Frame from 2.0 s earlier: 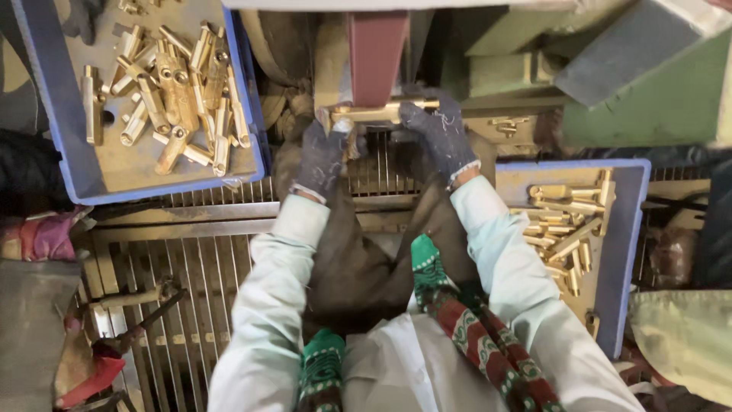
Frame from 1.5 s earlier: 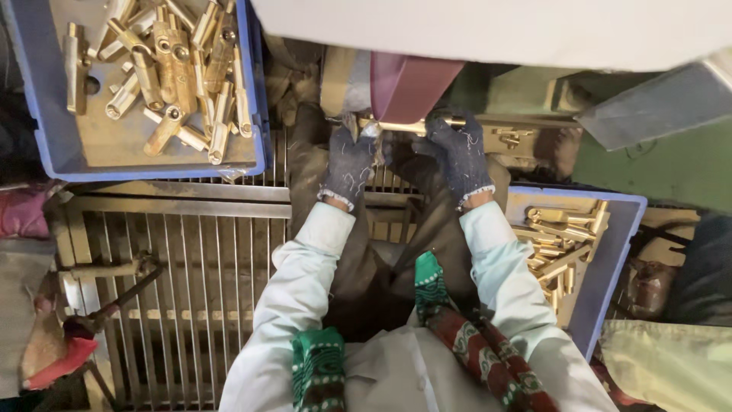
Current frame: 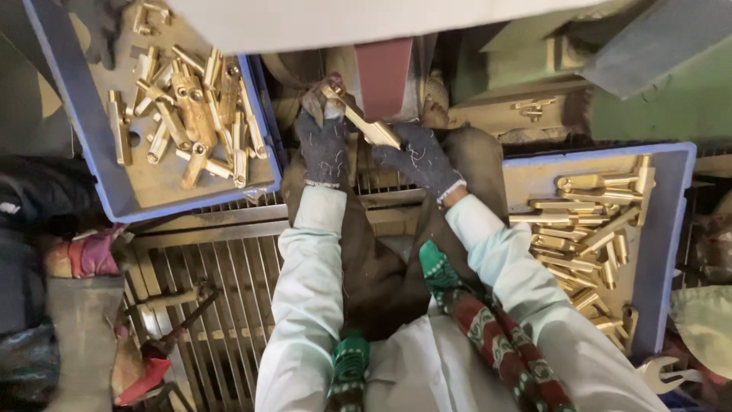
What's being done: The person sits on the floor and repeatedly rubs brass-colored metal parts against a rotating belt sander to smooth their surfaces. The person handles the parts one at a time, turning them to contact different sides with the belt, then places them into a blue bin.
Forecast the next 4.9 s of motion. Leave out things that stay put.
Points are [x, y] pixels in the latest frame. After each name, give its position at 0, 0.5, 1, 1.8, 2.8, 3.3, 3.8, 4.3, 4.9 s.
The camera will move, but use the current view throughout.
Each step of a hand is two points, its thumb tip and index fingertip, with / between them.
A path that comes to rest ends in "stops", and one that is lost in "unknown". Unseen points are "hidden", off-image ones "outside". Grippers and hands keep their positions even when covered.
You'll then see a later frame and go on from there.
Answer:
brass metal part: [364, 119] [397, 152] [391, 128] [418, 150] [422, 125] [416, 117] [407, 141] [399, 163] [399, 159]
left hand: [338, 105]/[328, 91] [353, 167]/[348, 134] [360, 140]/[358, 142] [370, 168]/[368, 132] [381, 129]/[374, 127] [376, 132]/[375, 132] [366, 155]/[365, 135] [391, 153]/[390, 133] [388, 151]/[388, 139]
right hand: [375, 153]/[382, 134] [424, 164]/[431, 129] [417, 123]/[422, 108] [442, 164]/[457, 128] [445, 125]/[454, 105] [435, 123]/[445, 105] [427, 161]/[444, 132] [393, 209]/[394, 168] [387, 170]/[382, 171]

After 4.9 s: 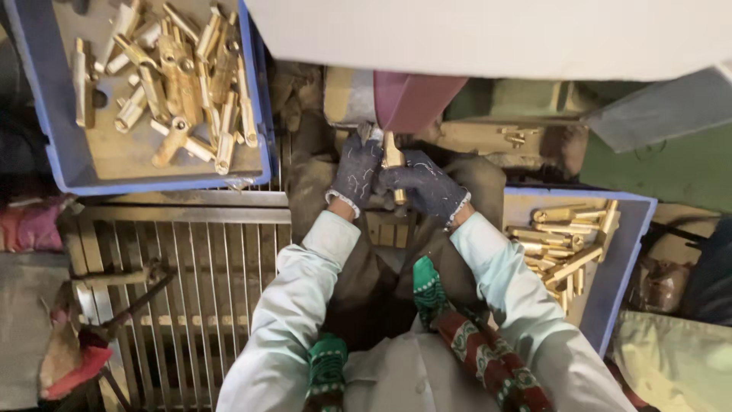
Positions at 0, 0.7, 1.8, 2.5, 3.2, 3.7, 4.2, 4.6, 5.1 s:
brass metal part: [393, 162] [404, 249] [377, 221] [176, 140] hidden hidden hidden hidden hidden
brass metal part: hidden hidden hidden [502, 261] [406, 257] [378, 133] [390, 127] [356, 154] [343, 122]
left hand: [380, 151]/[381, 138] [387, 252]/[405, 211] [346, 197]/[363, 179] [157, 163]/[181, 147] [361, 268]/[361, 215] [340, 139]/[341, 130] [360, 127]/[358, 118] [330, 164]/[322, 119] [320, 93]/[313, 86]
right hand: [385, 176]/[378, 175] [397, 287]/[385, 250] [370, 276]/[380, 240] [486, 269]/[504, 248] [429, 281]/[448, 245] [405, 130]/[411, 112] [422, 126]/[427, 109] [370, 190]/[377, 161] [349, 158]/[354, 153]

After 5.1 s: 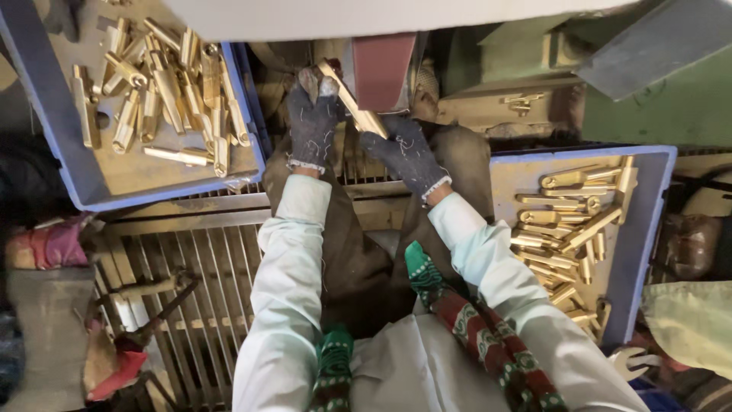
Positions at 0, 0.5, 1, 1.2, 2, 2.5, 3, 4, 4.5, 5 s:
brass metal part: [355, 105] [351, 119] [400, 148] [396, 123] [395, 116] [432, 161] [430, 123] [412, 113] [415, 170] [394, 152]
left hand: [330, 81]/[323, 75] [324, 103]/[310, 85] [354, 170]/[348, 131] [357, 139]/[354, 121] [363, 123]/[363, 125] [390, 180]/[387, 140] [394, 119]/[390, 118] [374, 120]/[369, 117] [369, 181]/[366, 142] [384, 138]/[382, 124]
right hand: [364, 138]/[368, 134] [362, 155]/[372, 139] [430, 164]/[434, 127] [427, 129]/[433, 103] [419, 111]/[432, 83] [458, 165]/[476, 131] [456, 120]/[464, 103] [438, 109]/[449, 90] [433, 188]/[451, 152] [387, 203]/[383, 161]

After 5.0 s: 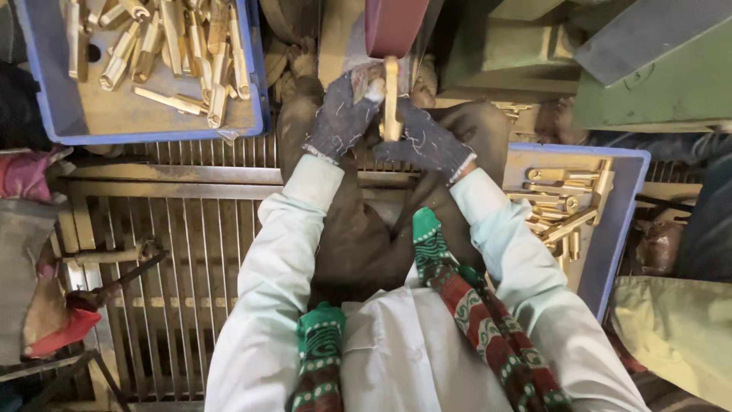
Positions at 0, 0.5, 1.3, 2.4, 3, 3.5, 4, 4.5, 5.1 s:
brass metal part: [391, 101] [390, 121] [405, 167] [335, 147] [174, 96] stops
brass metal part: hidden hidden hidden hidden [508, 211] [506, 170] [422, 91] [395, 66] [405, 70]
left hand: [383, 86]/[382, 75] [375, 94]/[378, 86] [398, 152]/[417, 117] [277, 112]/[297, 88] [241, 105]/[248, 75] [416, 147]/[416, 112] [380, 106]/[377, 81] [360, 70]/[358, 74] [363, 71]/[360, 43]
right hand: [378, 155]/[379, 114] [382, 128]/[374, 125] [403, 200]/[382, 181] [403, 202]/[409, 175] [502, 225]/[516, 216] [521, 200]/[525, 173] [446, 101]/[452, 76] [425, 55]/[429, 47] [426, 98]/[439, 64]

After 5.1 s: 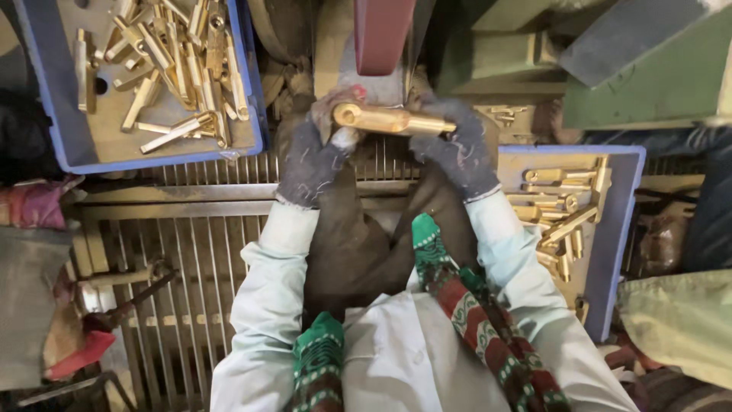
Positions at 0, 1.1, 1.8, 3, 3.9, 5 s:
brass metal part: [392, 120] [359, 101] [399, 118] [404, 115] [412, 109] [409, 108]
left hand: [354, 124]/[350, 99] [335, 87]/[310, 82] [354, 128]/[354, 106] [363, 127]/[363, 103] [380, 108]/[375, 105] [367, 117]/[365, 113]
right hand: [414, 143]/[424, 112] [367, 122]/[369, 115] [422, 126]/[429, 102] [424, 126]/[440, 99] [437, 104]/[446, 93] [427, 119]/[442, 101]

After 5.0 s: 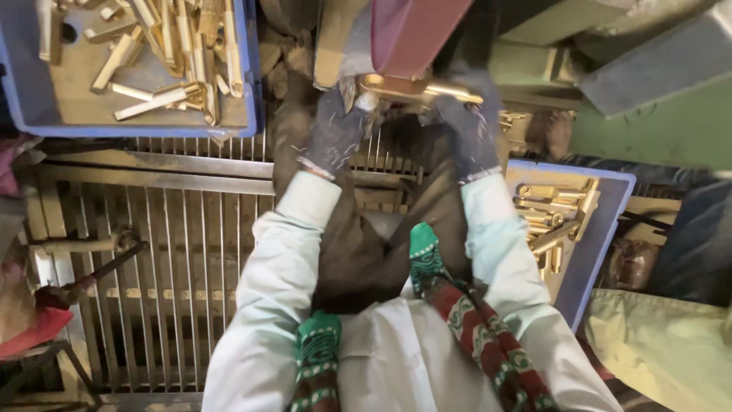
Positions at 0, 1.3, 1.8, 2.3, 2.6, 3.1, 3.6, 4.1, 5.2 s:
brass metal part: [419, 90] [389, 142] [398, 174] [389, 129] [389, 139] [323, 164] [167, 128] [134, 85] [134, 85]
brass metal part: hidden hidden hidden hidden hidden hidden [503, 236] [563, 220] [385, 82]
left hand: [373, 97]/[371, 90] [374, 119]/[375, 108] [408, 192]/[410, 151] [389, 104]/[398, 86] [381, 107]/[391, 105] [267, 124]/[290, 114] [185, 129]/[200, 106] [286, 146]/[317, 126] [351, 80]/[351, 80]
right hand: [438, 105]/[455, 86] [384, 141]/[373, 140] [391, 218]/[401, 172] [372, 181]/[378, 143] [376, 166]/[372, 157] [392, 231]/[397, 197] [516, 224]/[513, 233] [567, 218]/[594, 216] [413, 73]/[420, 64]

